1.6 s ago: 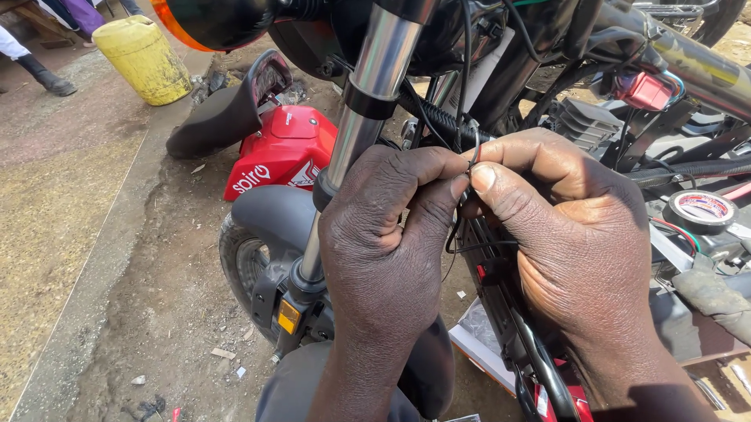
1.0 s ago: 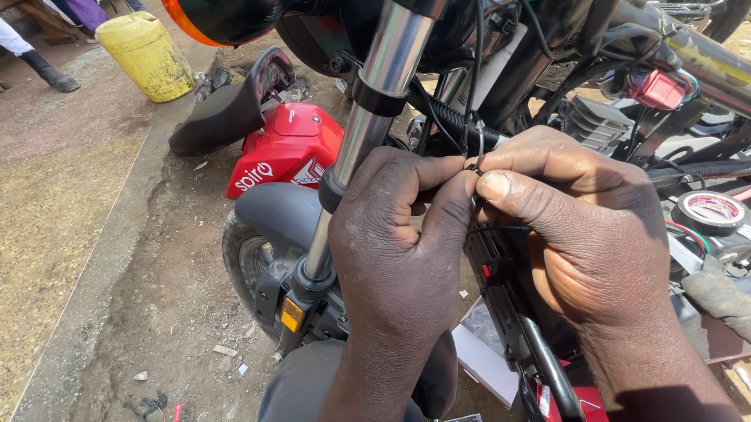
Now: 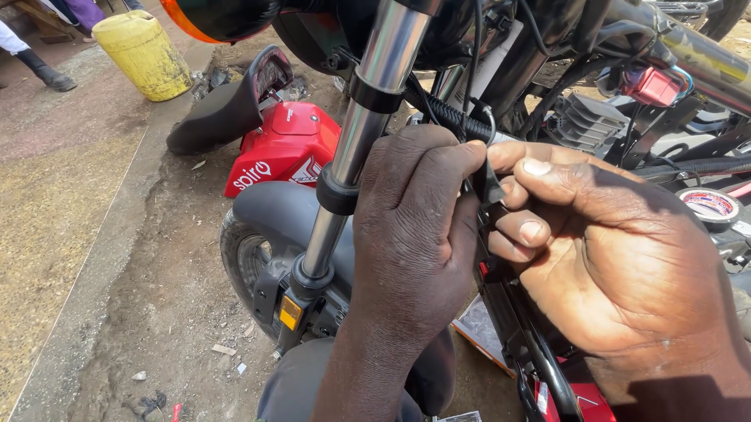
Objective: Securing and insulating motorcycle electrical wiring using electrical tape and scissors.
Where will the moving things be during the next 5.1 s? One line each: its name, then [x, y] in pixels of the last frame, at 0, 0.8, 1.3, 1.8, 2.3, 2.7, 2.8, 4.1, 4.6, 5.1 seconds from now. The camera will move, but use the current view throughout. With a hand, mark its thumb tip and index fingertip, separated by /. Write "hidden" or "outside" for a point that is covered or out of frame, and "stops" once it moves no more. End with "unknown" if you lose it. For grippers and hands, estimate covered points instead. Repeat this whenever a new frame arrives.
thin black electrical wires: [488, 158] [487, 163] [479, 170] [496, 163] [497, 165] [509, 167] [511, 164] [501, 155] stops
short strip of black electrical tape: [494, 191] [487, 164] [483, 148] [494, 144] [505, 168] [515, 170] [514, 167] [500, 139] [509, 152] [502, 150]
left hand: [459, 190]/[481, 158] [462, 174]/[486, 161] [450, 179]/[425, 180] [478, 168]/[486, 151] [483, 181]/[491, 178] [491, 171]/[500, 164] [491, 169]/[505, 160] [484, 174]/[494, 165] [495, 167]/[502, 150] [491, 170]/[491, 152]
right hand: [531, 169]/[495, 154] [487, 164]/[496, 163] [504, 152]/[508, 158] [522, 165]/[501, 161] [522, 214]/[499, 132] [526, 179]/[526, 180] [522, 179]/[528, 176] [507, 155]/[509, 172] [551, 173]/[530, 157] [511, 174]/[518, 173]

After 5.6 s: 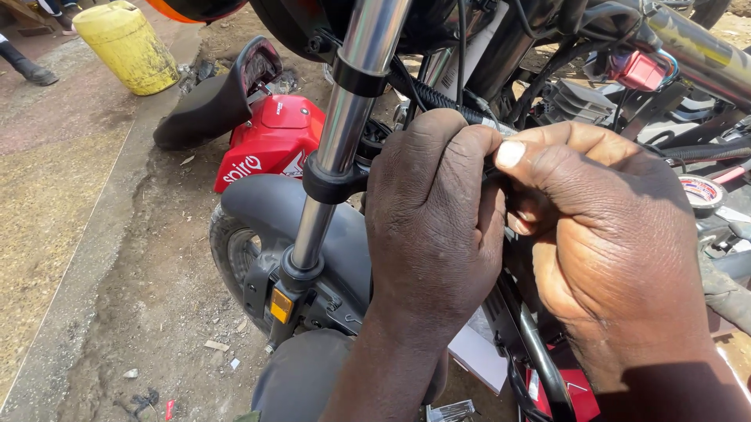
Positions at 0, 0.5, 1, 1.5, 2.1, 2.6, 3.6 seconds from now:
thin black electrical wires: [494, 135] [494, 130] [494, 128] [487, 132] [483, 140] [493, 137] [470, 142]
left hand: [489, 178]/[492, 134] [475, 136]/[484, 133] [467, 146]/[477, 98] [474, 142]/[480, 130] [469, 165]/[468, 172] [508, 133]/[479, 147] [401, 153]/[420, 94]
right hand: [510, 153]/[520, 152] [500, 153]/[490, 135] [490, 140]/[496, 156] [517, 166]/[481, 151] [576, 179]/[520, 150] [560, 166]/[516, 143] [467, 142]/[477, 137]

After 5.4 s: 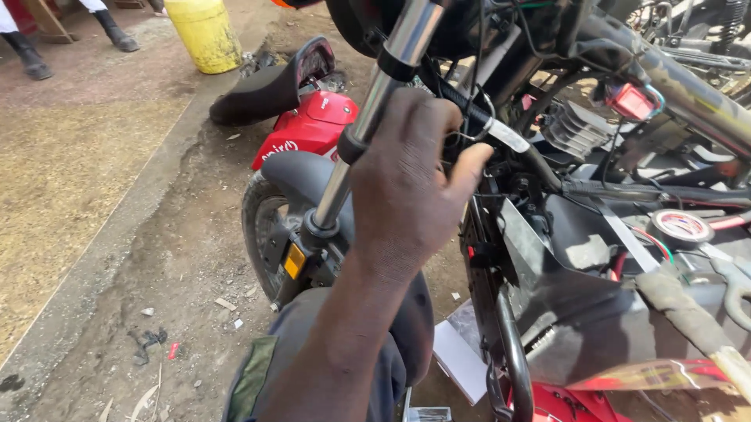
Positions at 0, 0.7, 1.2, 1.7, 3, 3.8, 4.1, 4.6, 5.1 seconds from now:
thin black electrical wires: [475, 131] [465, 135] [456, 147] [449, 143] [461, 128] [458, 135] [456, 138] [457, 137] [459, 131]
left hand: [486, 149]/[451, 135] [459, 152]/[460, 123] [435, 146]/[449, 127] [419, 141]/[438, 125] [452, 138]/[458, 125] [455, 142]/[451, 119] [444, 146]/[462, 117] [445, 142]/[457, 121] [447, 143]/[456, 115]

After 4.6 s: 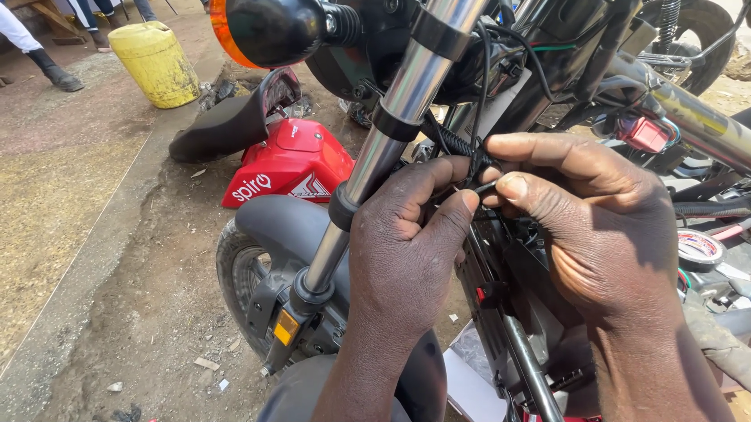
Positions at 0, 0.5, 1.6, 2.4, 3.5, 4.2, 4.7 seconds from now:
thin black electrical wires: [476, 185] [477, 178] [479, 180] [477, 162] [475, 172] [476, 161] [483, 161]
left hand: [466, 194]/[474, 168] [467, 194]/[474, 163] [466, 191]/[475, 166] [461, 175]/[470, 166] [458, 182]/[472, 188] [459, 188]/[464, 173] [473, 170]/[465, 167]
right hand: [498, 183]/[503, 139] [492, 172]/[489, 156] [493, 164]/[494, 163] [484, 171]/[489, 156] [480, 174]/[477, 169] [479, 167]/[477, 156] [504, 177]/[487, 170]

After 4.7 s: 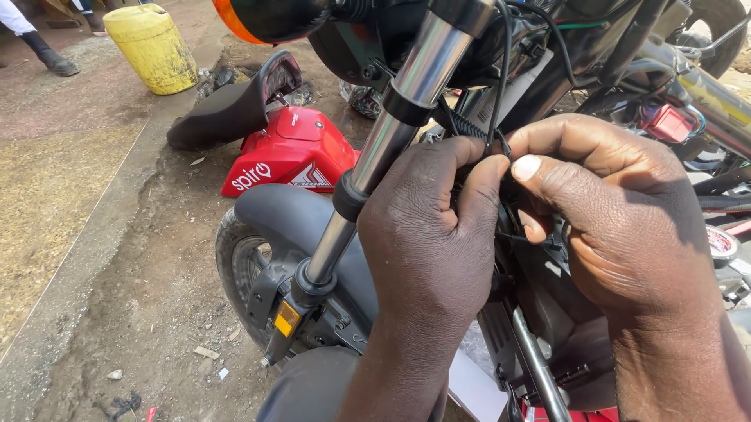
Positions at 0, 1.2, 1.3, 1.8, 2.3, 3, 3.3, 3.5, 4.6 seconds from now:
thin black electrical wires: [499, 150] [494, 177] [492, 176] [496, 160] [491, 161] [493, 157] [492, 173] [490, 177] [498, 173]
left hand: [490, 159]/[480, 156] [491, 191]/[492, 158] [488, 186]/[494, 155] [491, 175]/[493, 158] [487, 174]/[490, 160] [482, 162]/[481, 150] [468, 162]/[496, 160] [451, 158]/[495, 164] [518, 145]/[495, 132]
right hand: [521, 167]/[502, 160] [528, 182]/[515, 114] [526, 177]/[513, 117] [509, 147]/[509, 124] [506, 151]/[510, 124] [523, 198]/[523, 143] [469, 247]/[494, 245] [472, 234]/[479, 244] [543, 206]/[523, 185]

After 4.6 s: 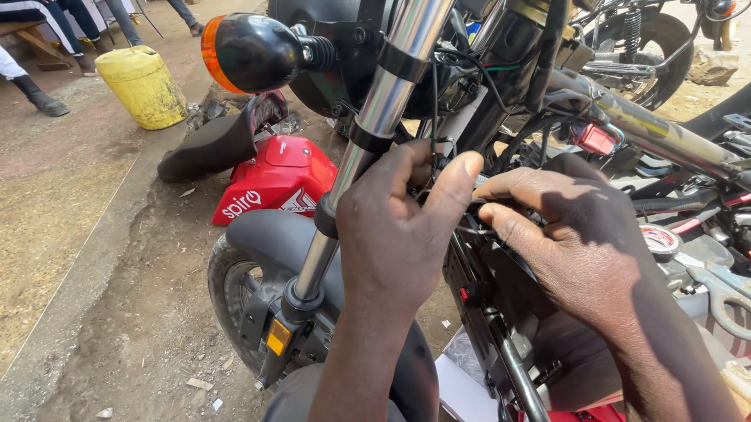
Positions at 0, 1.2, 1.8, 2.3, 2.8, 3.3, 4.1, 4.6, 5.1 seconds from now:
thin black electrical wires: [452, 188] [457, 186] [433, 200] [408, 205] [396, 188] [443, 168] [442, 160] [440, 162] [435, 161]
left hand: [460, 164]/[445, 153] [431, 185]/[437, 140] [434, 211]/[428, 140] [430, 234]/[417, 145] [407, 209]/[412, 142] [449, 200]/[427, 126] [439, 208]/[422, 125] [425, 178]/[440, 160] [445, 183]/[434, 196]
right hand: [493, 213]/[477, 196] [577, 140]/[578, 130] [560, 184]/[528, 165] [487, 174]/[465, 157] [460, 147]/[470, 144] [451, 164]/[479, 132] [454, 155]/[470, 197] [452, 143]/[445, 162] [449, 130]/[443, 152]

